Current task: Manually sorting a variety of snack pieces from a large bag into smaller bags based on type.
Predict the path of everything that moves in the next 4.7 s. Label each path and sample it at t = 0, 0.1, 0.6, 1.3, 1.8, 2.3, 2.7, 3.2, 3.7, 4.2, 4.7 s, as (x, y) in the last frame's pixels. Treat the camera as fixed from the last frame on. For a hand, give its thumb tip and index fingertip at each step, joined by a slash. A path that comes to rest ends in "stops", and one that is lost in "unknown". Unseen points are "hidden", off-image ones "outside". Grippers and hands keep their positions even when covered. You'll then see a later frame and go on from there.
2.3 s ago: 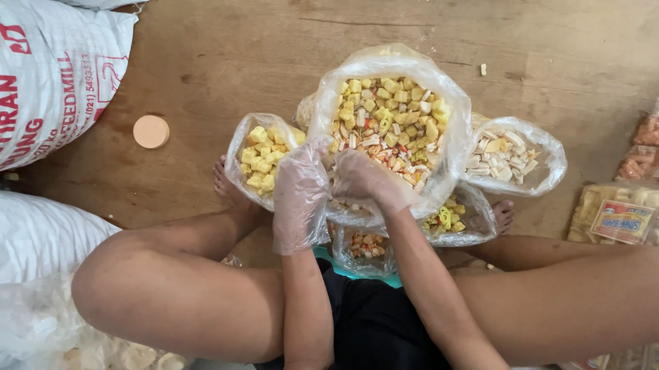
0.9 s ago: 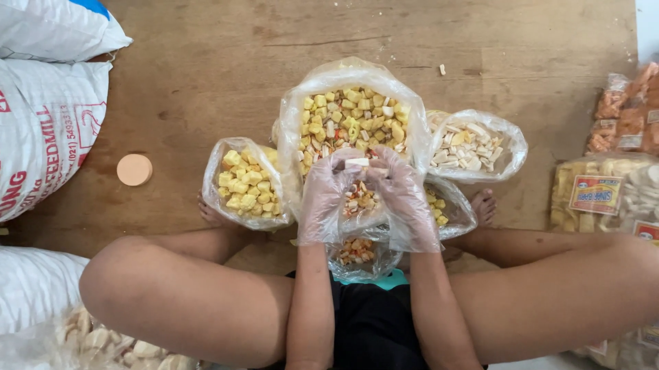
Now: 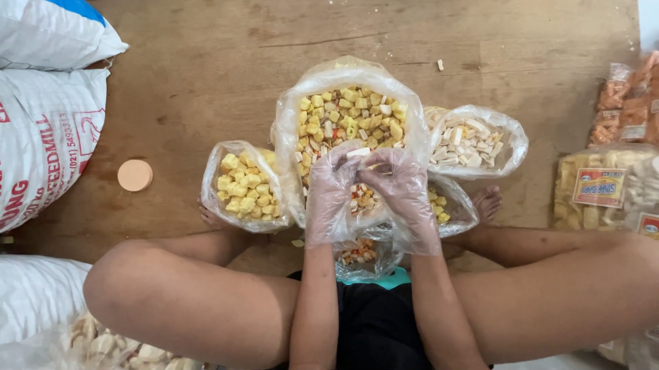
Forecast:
white snack stick: hidden hidden (362, 158) (392, 171) hidden hidden hidden hidden hidden hidden hidden
left hand: (362, 158)/(360, 147) (368, 162)/(366, 151) (362, 161)/(359, 151) (396, 178)/(394, 168) (369, 194)/(374, 194) (360, 184)/(363, 188) (354, 184)/(358, 186) (338, 179)/(343, 178) (340, 176)/(342, 174) (348, 178)/(345, 177) (346, 183)/(342, 157)
right hand: (341, 176)/(356, 159) (346, 178)/(359, 160) (448, 150)/(459, 142) (396, 181)/(399, 162) (476, 149)/(486, 138) (385, 186)/(390, 190) (375, 188)/(382, 192) (372, 173)/(368, 178) (355, 209)/(355, 191) (355, 197)/(367, 191) (494, 135)/(506, 135)

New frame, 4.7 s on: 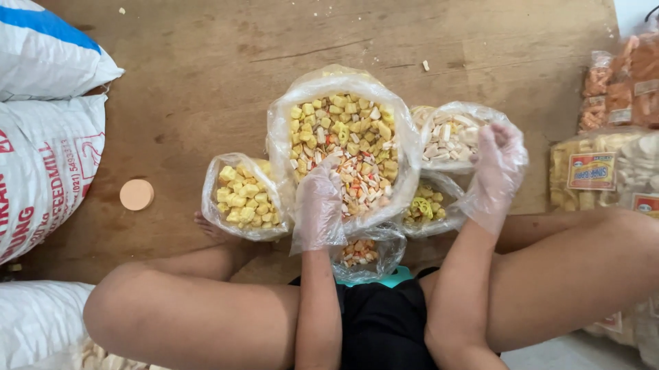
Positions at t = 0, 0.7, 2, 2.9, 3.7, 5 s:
left hand: (341, 185)/(336, 160) (389, 178)/(387, 173) (358, 202)/(362, 203) (356, 181)/(359, 174) (336, 196)/(343, 192) (359, 186)/(360, 186)
right hand: (480, 128)/(491, 127) (372, 182)/(375, 164) (364, 189)/(366, 193) (374, 172)/(368, 168) (377, 204)/(380, 207) (460, 129)/(455, 138)

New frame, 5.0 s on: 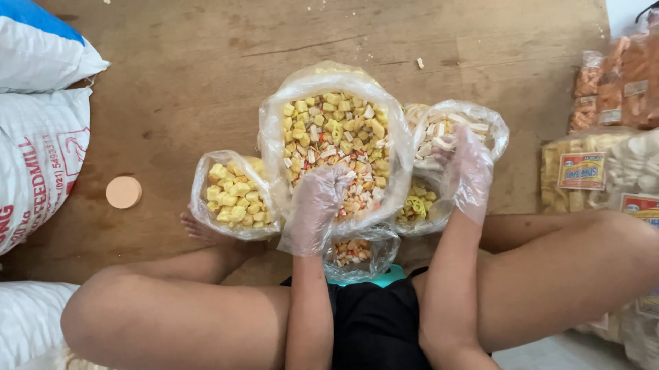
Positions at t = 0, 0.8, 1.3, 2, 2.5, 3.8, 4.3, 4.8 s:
left hand: (352, 184)/(353, 185) (362, 169)/(365, 160) (357, 175)/(357, 173) (347, 170)/(346, 172) (352, 183)/(352, 170) (333, 171)/(333, 170) (381, 174)/(373, 150) (381, 186)/(385, 183)
right hand: (454, 126)/(449, 135) (388, 160)/(389, 148) (375, 157)/(378, 141) (348, 190)/(354, 184) (348, 168)/(346, 164) (367, 157)/(365, 148) (390, 190)/(388, 166) (437, 193)/(440, 176)

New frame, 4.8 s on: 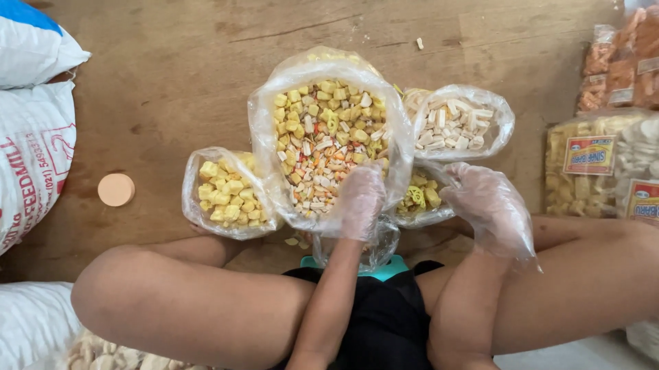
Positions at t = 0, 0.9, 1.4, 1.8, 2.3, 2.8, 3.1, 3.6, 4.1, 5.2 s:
left hand: (379, 180)/(383, 176) (377, 174)/(378, 181) (357, 175)/(362, 180) (365, 182)/(366, 184) (354, 182)/(351, 182) (344, 185)/(338, 189) (347, 184)/(337, 189) (354, 190)/(342, 194) (346, 182)/(337, 193) (351, 170)/(341, 183)
right hand: (437, 189)/(440, 171) (375, 162)/(370, 153) (378, 162)/(377, 150) (379, 156)/(377, 146) (354, 194)/(357, 186) (357, 184)/(354, 184) (356, 190)/(352, 179) (353, 188)/(362, 184) (350, 175)/(365, 182) (389, 162)/(397, 176)

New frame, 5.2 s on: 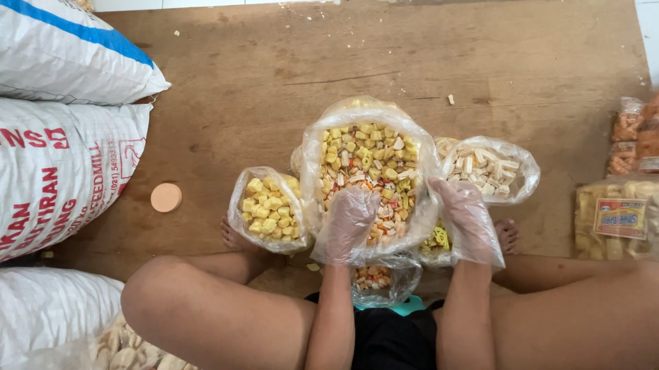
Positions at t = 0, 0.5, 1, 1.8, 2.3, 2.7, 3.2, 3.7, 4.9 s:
left hand: (380, 199)/(369, 210) (387, 199)/(373, 208) (373, 183)/(362, 202) (434, 210)/(427, 218) (393, 206)/(385, 195) (381, 195)/(370, 180) (379, 188)/(369, 179) (394, 190)/(373, 199) (391, 198)/(397, 200)
right hand: (415, 198)/(422, 212) (441, 203)/(445, 216) (439, 208)/(442, 218) (424, 213)/(421, 207) (418, 205)/(418, 192) (380, 185)/(385, 180) (381, 181)/(388, 179) (396, 174)/(398, 179) (417, 226)/(414, 186)

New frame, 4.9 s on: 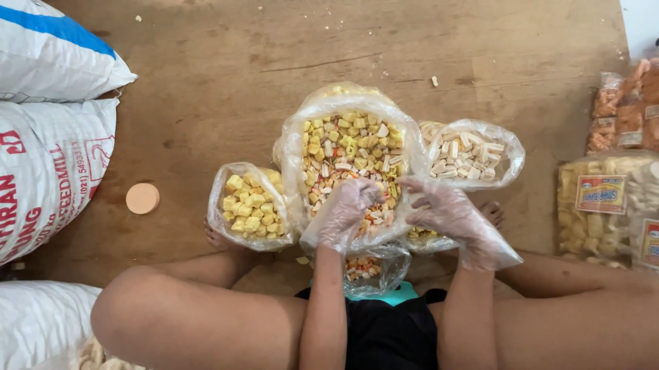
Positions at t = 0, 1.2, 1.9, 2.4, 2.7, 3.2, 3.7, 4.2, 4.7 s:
left hand: (379, 190)/(385, 191) (349, 174)/(350, 164) (376, 178)/(373, 161) (303, 170)/(314, 176) (297, 171)/(310, 177) (301, 175)/(311, 179) (307, 175)/(315, 181) (308, 176)/(314, 181) (310, 169)/(316, 175)
right hand: (406, 218)/(402, 176) (382, 200)/(378, 189) (379, 190)/(379, 181) (455, 203)/(466, 191) (401, 198)/(400, 186) (348, 190)/(348, 177) (313, 169)/(314, 149) (315, 169)/(316, 162) (373, 172)/(363, 158)

